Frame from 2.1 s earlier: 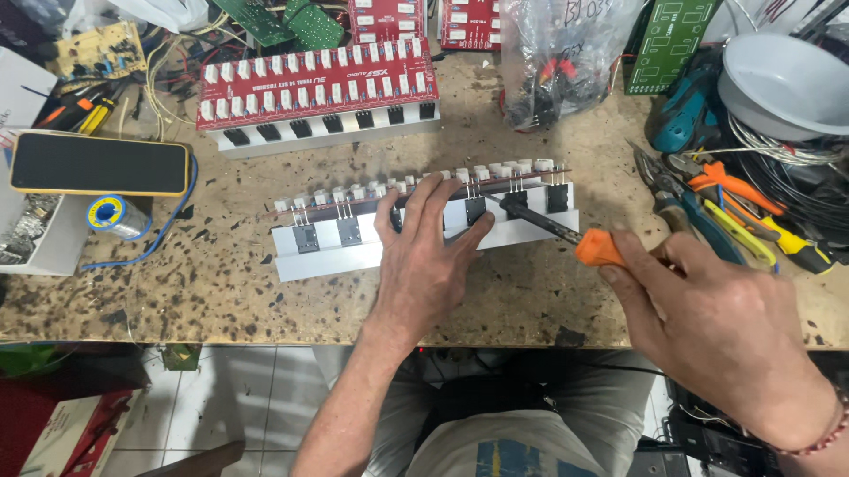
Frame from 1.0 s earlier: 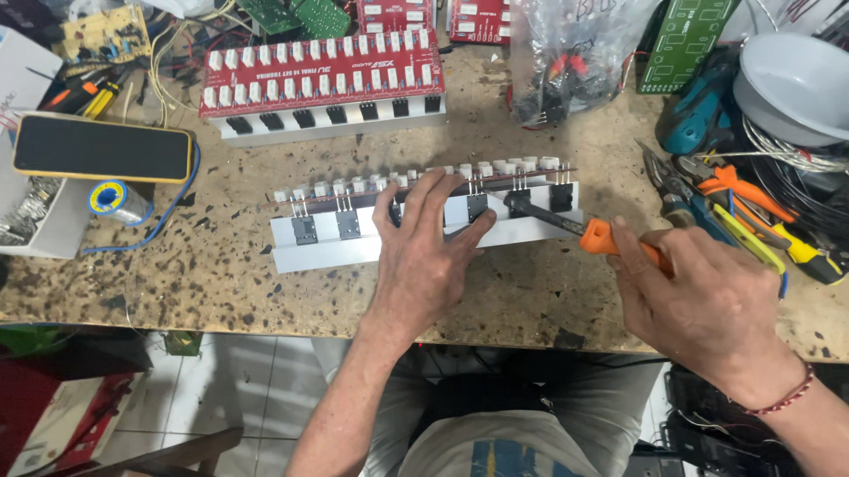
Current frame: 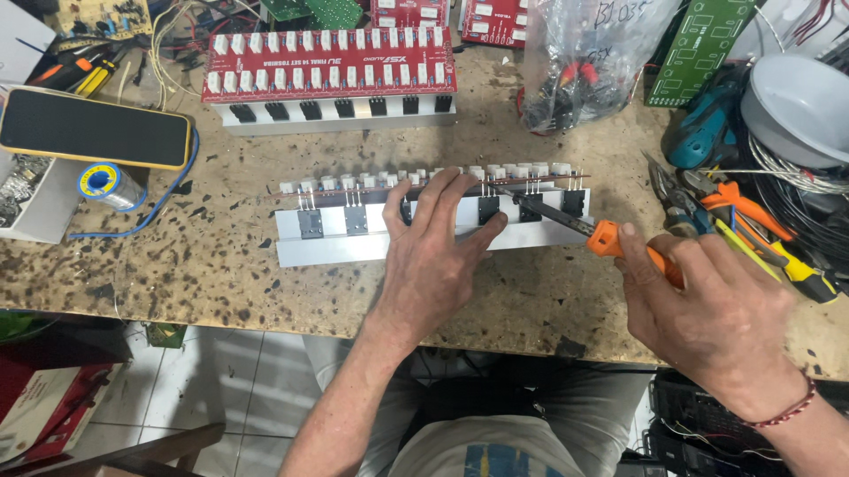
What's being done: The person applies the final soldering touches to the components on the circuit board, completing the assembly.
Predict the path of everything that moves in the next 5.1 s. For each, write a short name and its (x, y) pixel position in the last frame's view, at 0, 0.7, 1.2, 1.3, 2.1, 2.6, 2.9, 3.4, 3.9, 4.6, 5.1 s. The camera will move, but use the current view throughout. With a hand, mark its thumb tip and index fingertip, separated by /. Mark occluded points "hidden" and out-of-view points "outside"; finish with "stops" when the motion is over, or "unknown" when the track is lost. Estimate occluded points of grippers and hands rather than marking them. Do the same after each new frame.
orange-handled soldering iron: (605, 238) (605, 241) (603, 241) (604, 241) (673, 247) (686, 259) (692, 266) (695, 261) (629, 230) (639, 237) (641, 238)
red circuit board with transistors on aluminium heatsink: (432, 216) (432, 216) (433, 216) (433, 215) (438, 215) (448, 215) (448, 217) (458, 219) (442, 227) stops
left hand: (460, 245)/(499, 221) (459, 247)/(498, 222) (463, 244)/(499, 222) (462, 245)/(499, 221) (480, 246)/(504, 217) (484, 245)/(518, 213) (487, 248)/(516, 218) (497, 254)/(495, 189) (487, 273)/(467, 200) (484, 273)/(472, 195) (491, 273)/(489, 203)
right hand: (636, 242)/(615, 223) (638, 250)/(616, 223) (642, 254)/(619, 228) (642, 252)/(619, 226) (691, 264)/(695, 237) (693, 280)/(707, 258) (700, 288)/(713, 266) (691, 281)/(701, 270) (600, 249)/(605, 257) (599, 244)/(596, 250) (596, 246)/(592, 254)

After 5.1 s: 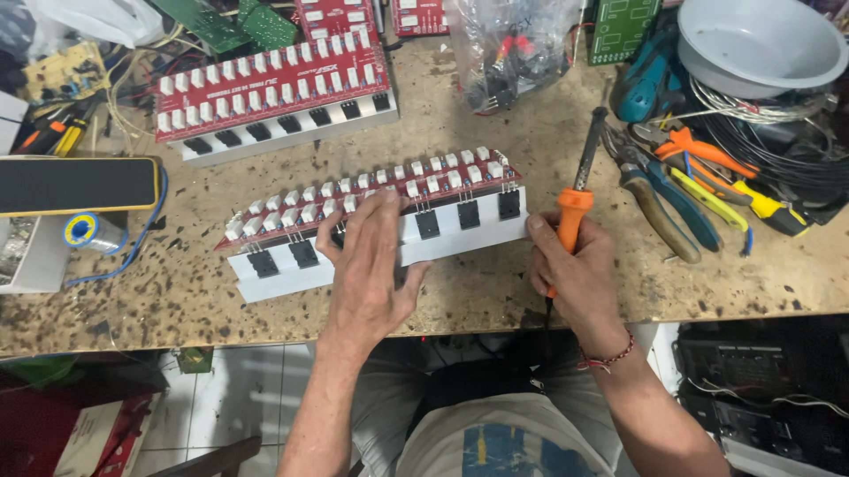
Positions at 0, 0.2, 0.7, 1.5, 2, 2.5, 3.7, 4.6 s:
orange-handled soldering iron: (574, 203) (576, 199) (575, 192) (595, 201) (585, 202) stops
left hand: (430, 259)/(397, 194) (441, 256)/(415, 191) (469, 236)/(446, 163) (464, 233)/(473, 205) (464, 233)/(472, 205) (464, 231)/(473, 204) (467, 232)/(473, 206) (459, 231)/(472, 206)
right hand: (533, 218)/(532, 226) (532, 213)/(530, 223) (530, 208)/(528, 219) (611, 212)/(613, 186) (594, 210)/(599, 186) (597, 212)/(590, 184) (599, 194)/(587, 181) (601, 195)/(586, 179)

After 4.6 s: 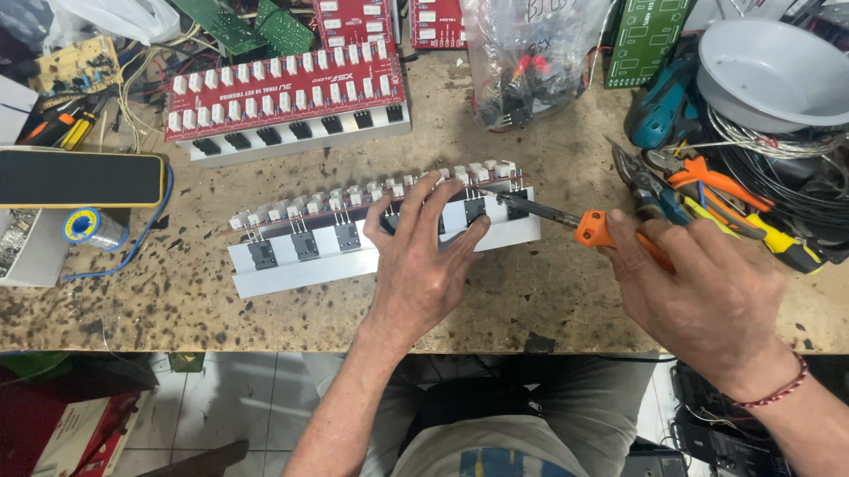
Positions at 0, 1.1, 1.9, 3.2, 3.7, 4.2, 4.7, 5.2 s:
orange-handled soldering iron: (594, 229) (579, 194) (561, 186) (554, 156) (552, 157) (549, 159) (464, 166) (450, 206)
red circuit board with transistors on aluminium heatsink: (383, 228) (388, 234) (382, 232) (382, 228) (383, 228) (383, 228) (377, 233) (364, 249)
left hand: (467, 250)/(483, 226) (474, 261)/(475, 200) (435, 267)/(411, 199) (383, 275)/(344, 200) (395, 268)/(360, 202) (395, 268)/(354, 195) (393, 269)/(351, 198) (385, 286)/(350, 242)
right hand: (616, 223)/(604, 207) (544, 231)/(560, 212) (537, 222)/(552, 211) (512, 187)/(536, 186) (512, 187)/(535, 185) (516, 190)/(545, 183) (443, 210)/(454, 202) (419, 248)/(406, 227)

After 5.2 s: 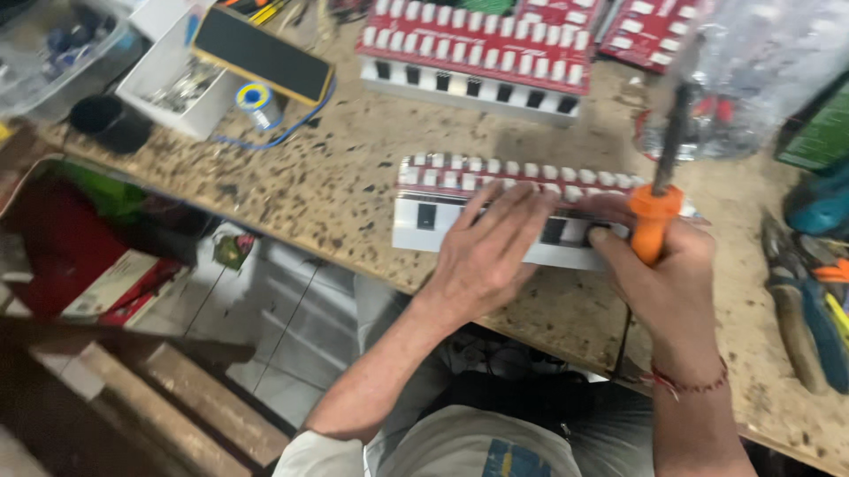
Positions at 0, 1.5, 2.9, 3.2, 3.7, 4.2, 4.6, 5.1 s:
orange-handled soldering iron: (655, 203) (610, 175) (615, 198) (613, 201) (609, 196) (575, 206) (541, 212) (538, 214)
red circuit board with transistors on aluminium heatsink: (541, 212) (564, 193) (556, 200) (556, 200) (549, 199) (514, 186) (518, 189) (522, 190)
left hand: (531, 254)/(549, 199) (474, 228)/(472, 113) (428, 231)/(408, 132) (429, 228)/(405, 139) (424, 220)/(415, 155) (416, 207)/(425, 181) (416, 212)/(423, 183) (410, 211)/(426, 185)
right hand: (598, 230)/(593, 207) (565, 236)/(587, 169) (562, 251)/(586, 182) (563, 252)/(585, 184) (560, 244)/(580, 174) (582, 238)/(603, 176) (562, 228)/(555, 197) (558, 234)/(557, 197)

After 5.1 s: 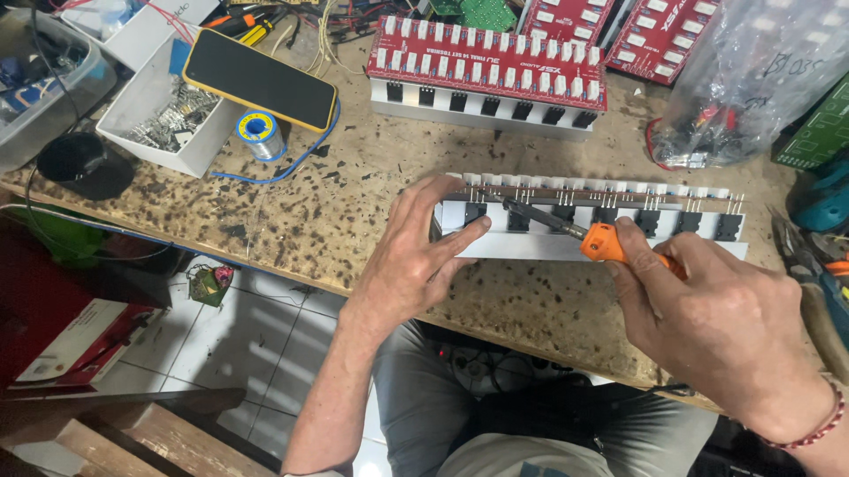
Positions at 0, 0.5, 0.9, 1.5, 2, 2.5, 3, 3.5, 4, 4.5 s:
orange-handled soldering iron: (601, 242) (602, 244) (599, 244) (602, 246) (606, 246) (675, 234) (679, 218) stops
red circuit board with transistors on aluminium heatsink: (590, 221) (593, 222) (594, 221) (596, 221) (597, 222) (604, 223) (605, 223) (612, 222) stops
left hand: (458, 248)/(487, 223) (455, 251)/(485, 226) (458, 252)/(486, 224) (457, 255)/(487, 227) (460, 254)/(490, 225) (469, 254)/(494, 227) (474, 257)/(499, 225) (483, 247)/(494, 204) (488, 259)/(496, 177) (508, 263)/(530, 176)
right hand: (625, 263)/(623, 225) (626, 263)/(624, 228) (624, 260)/(624, 228) (623, 265)/(624, 229) (628, 262)/(630, 230) (685, 263)/(705, 226) (658, 243)/(712, 203) (661, 241)/(713, 204) (658, 240)/(713, 203) (653, 246)/(708, 202)

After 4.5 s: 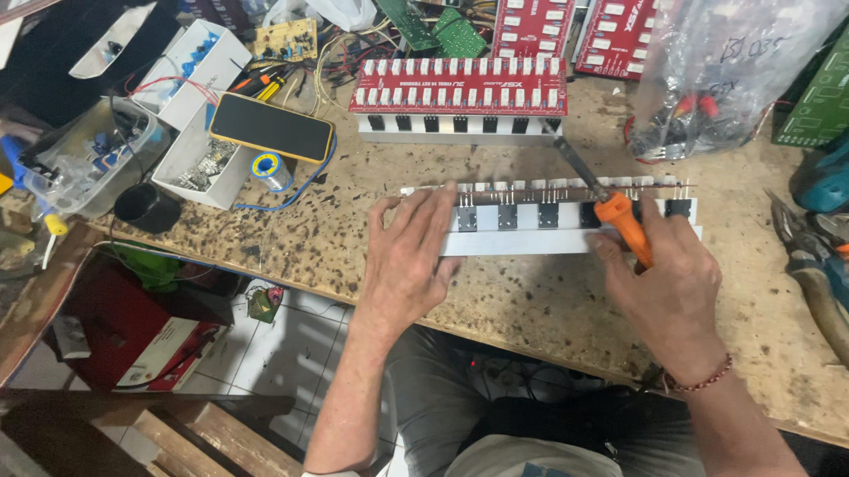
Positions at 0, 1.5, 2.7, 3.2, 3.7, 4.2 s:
orange-handled soldering iron: (613, 209) (573, 238) (571, 239) (571, 240) (575, 238) (676, 214)
left hand: (458, 262)/(447, 185) (432, 265)/(470, 230) (433, 261)/(469, 230) (431, 260)/(470, 231) (440, 254)/(471, 231) (447, 256)/(474, 233)
right hand: (596, 239)/(644, 192) (592, 255)/(589, 231) (589, 255)/(590, 230) (590, 252)/(594, 232) (599, 252)/(595, 231) (678, 238)/(700, 215)

